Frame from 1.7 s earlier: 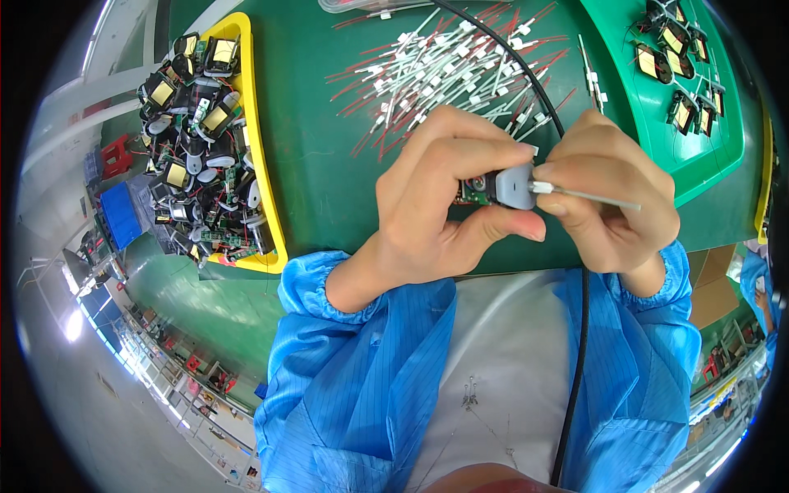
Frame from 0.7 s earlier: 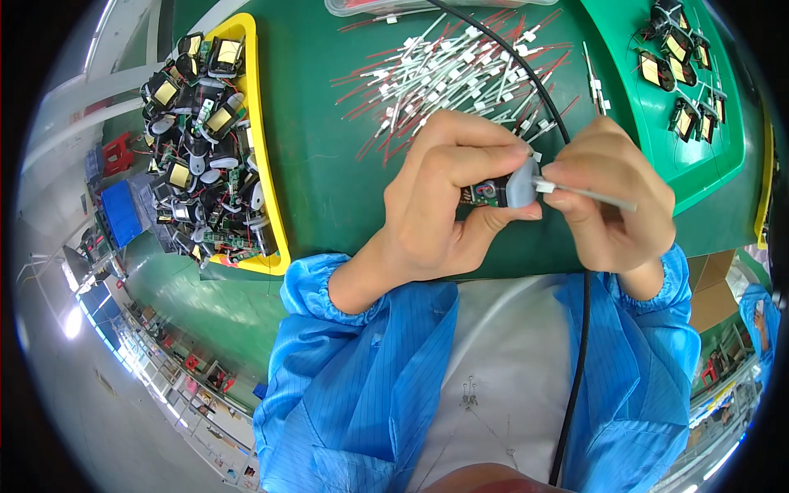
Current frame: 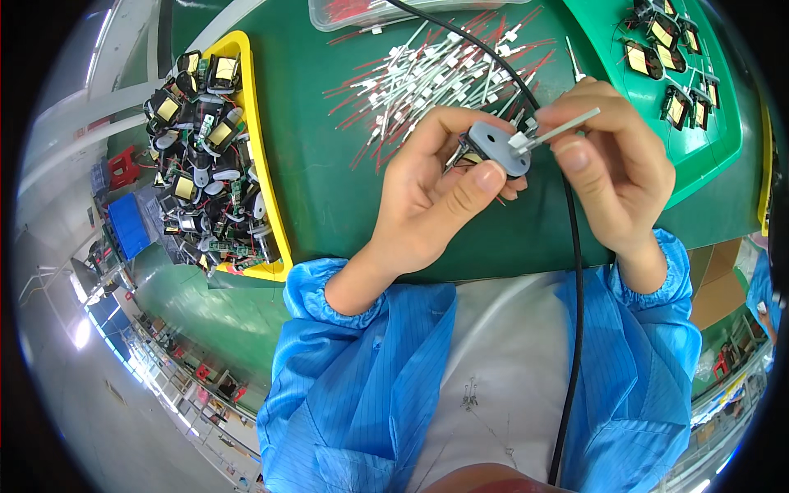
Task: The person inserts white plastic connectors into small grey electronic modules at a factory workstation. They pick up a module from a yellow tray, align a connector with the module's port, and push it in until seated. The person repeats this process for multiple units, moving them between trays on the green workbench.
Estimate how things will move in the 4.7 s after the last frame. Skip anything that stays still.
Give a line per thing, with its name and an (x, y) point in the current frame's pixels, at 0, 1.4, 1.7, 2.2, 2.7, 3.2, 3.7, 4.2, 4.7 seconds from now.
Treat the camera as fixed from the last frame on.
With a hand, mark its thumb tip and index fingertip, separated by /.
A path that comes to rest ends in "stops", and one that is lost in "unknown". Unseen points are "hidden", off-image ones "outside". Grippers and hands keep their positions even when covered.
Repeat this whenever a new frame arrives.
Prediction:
grey-capped black electronic module: (492, 149) (652, 82) (652, 108) stops
white connector with red wires: (550, 133) (687, 75) (676, 82) hidden hidden hidden hidden hidden hidden
grey-capped black electronic module: hidden hidden hidden (215, 157) (193, 168) (269, 128) (360, 92) (406, 161) (452, 202)
white connector with red wires: hidden hidden hidden hidden hidden (531, 154) (619, 160) (601, 147) (561, 176)
left hand: (492, 167)/(497, 127) (296, 90)/(273, 59) (202, 142)/(184, 145) (237, 133)/(203, 138) (196, 148)/(189, 152) (226, 138)/(225, 88) (388, 119)/(338, 56) (452, 159)/(422, 126) (514, 206)/(519, 202)
right hand: (561, 148)/(549, 111) (671, 75)/(702, 42) unknown

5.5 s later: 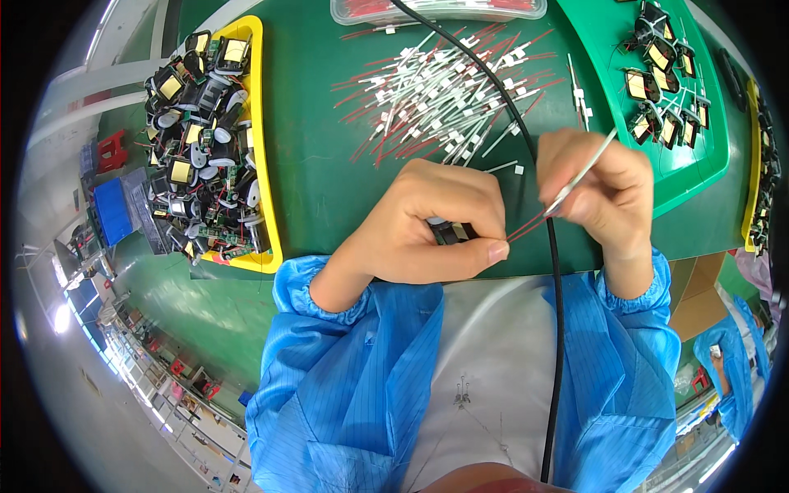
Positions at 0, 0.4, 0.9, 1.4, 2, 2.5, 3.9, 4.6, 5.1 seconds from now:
grey-capped black electronic module: (451, 230) (453, 210) (458, 223) (467, 183) (485, 145) (493, 166) (487, 204) (488, 201) (486, 196)
white connector with red wires: (566, 192) (563, 190) (565, 186) (618, 150) (601, 140) (609, 144) (594, 213) (570, 238) (558, 243)
left hand: (493, 254)/(491, 254) (519, 227)/(519, 221) (512, 241)/(513, 240) (489, 192)/(483, 154) (491, 169)/(497, 119) (495, 195)/(496, 138) (514, 246)/(498, 183) (513, 242)/(502, 177) (517, 234)/(505, 173)
right hand: (571, 196)/(555, 177) (561, 203)/(549, 183) (564, 199)/(547, 184) (623, 161)/(601, 126) (601, 154)/(583, 110) (617, 157)/(591, 108) (598, 247)/(603, 198) (553, 255)/(581, 233) (544, 257)/(576, 243)

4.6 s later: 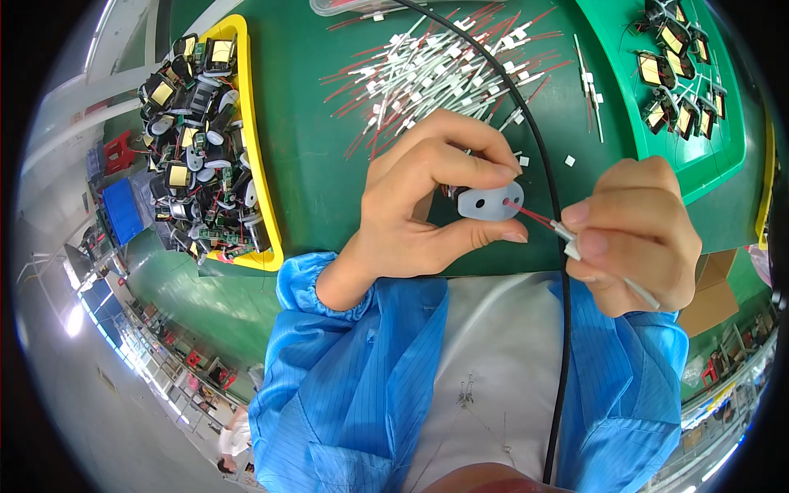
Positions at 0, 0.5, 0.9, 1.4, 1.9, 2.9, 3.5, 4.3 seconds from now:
grey-capped black electronic module: (486, 201) (484, 196) (483, 194) (479, 192) (484, 194) (500, 197) (495, 213) (494, 185)
white connector with red wires: (574, 248) (561, 252) (557, 259) (563, 246) (560, 244) (561, 198) (532, 223) (547, 181)
left hand: (514, 244)/(500, 175) (519, 236)/(504, 171) (520, 236)/(504, 169) (516, 232)/(500, 168) (518, 233)/(503, 170) (522, 237)/(512, 166) (514, 260)/(510, 187) (524, 217)/(502, 156)
right hand: (555, 265)/(587, 243) (546, 266)/(580, 255) (545, 269)/(575, 261) (548, 262)/(580, 248) (550, 259)/(579, 249) (551, 212)/(550, 184) (540, 231)/(539, 196) (529, 184)/(534, 165)

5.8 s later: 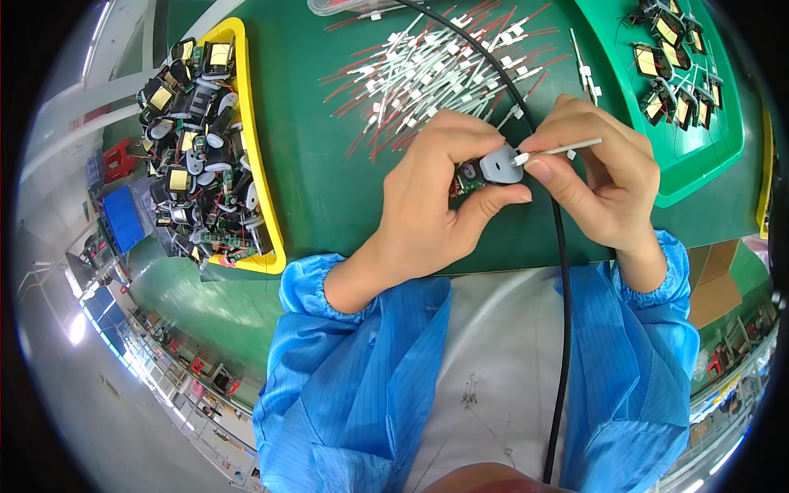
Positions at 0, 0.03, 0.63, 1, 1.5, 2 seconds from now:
grey-capped black electronic module: (489, 170) (490, 169) (488, 164) (490, 163) (505, 164) (520, 166)
white connector with red wires: (549, 152) (549, 151) (552, 146) (557, 146) (569, 157) (576, 153)
left hand: (527, 198)/(495, 144) (526, 197)/(493, 143) (526, 196)/(496, 128) (519, 194)/(501, 135) (530, 196)/(514, 139) (539, 204)/(526, 147)
right hand: (529, 161)/(532, 145) (528, 160)/(532, 145) (530, 157)/(535, 143) (536, 157)/(539, 139) (558, 156)/(566, 143) (567, 153)/(569, 146)

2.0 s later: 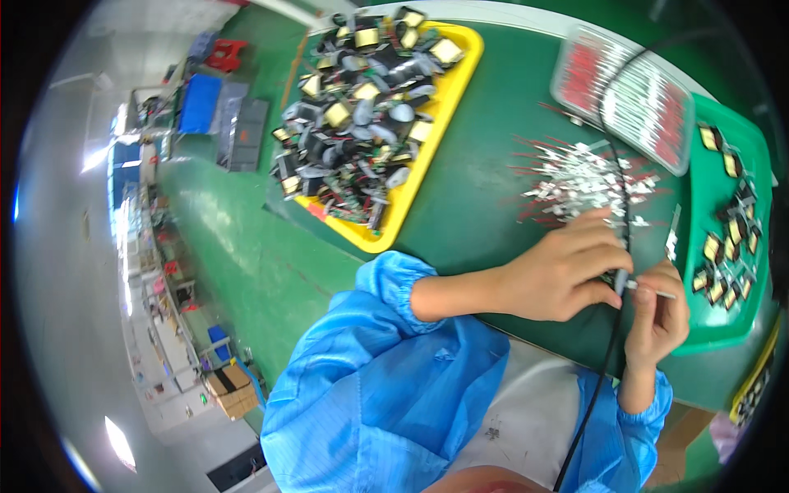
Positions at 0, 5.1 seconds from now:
grey-capped black electronic module: (615, 280) (709, 264)
white connector with red wires: (646, 288) (734, 272)

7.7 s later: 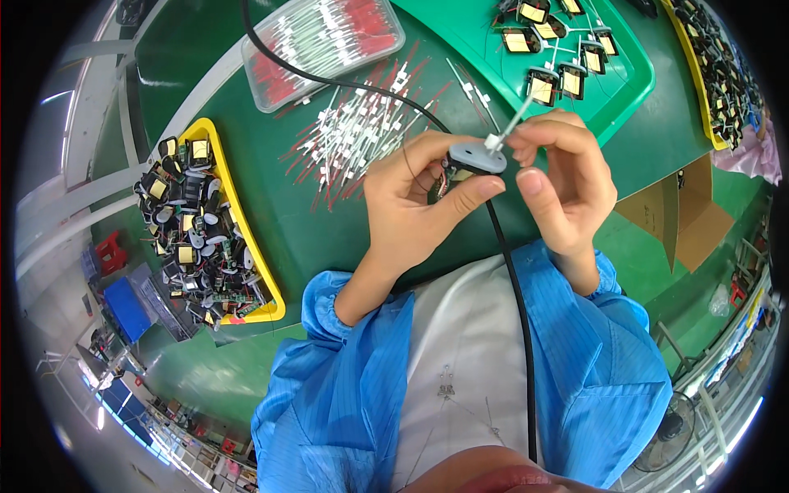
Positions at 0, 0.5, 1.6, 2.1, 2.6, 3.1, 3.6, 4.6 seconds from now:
grey-capped black electronic module: (469, 165) (477, 185) (481, 184) (472, 146) (490, 144) (506, 133) (507, 132) (543, 88)
white connector with red wires: (508, 128) (545, 164) (546, 170) (511, 116) (529, 111) (544, 106) (544, 105) (557, 63)
left hand: (494, 187)/(482, 142) (513, 209)/(496, 154) (513, 206)/(500, 163) (442, 131)/(480, 129) (458, 142)/(467, 121) (464, 150)/(460, 127) (451, 145)/(442, 123) (391, 118)/(381, 104)
right hand: (513, 170)/(525, 129) (525, 167)/(532, 160) (522, 169)/(525, 168) (503, 141)/(495, 113) (507, 139)/(508, 105) (517, 127)/(527, 97) (518, 126)/(529, 98) (568, 143)/(562, 148)

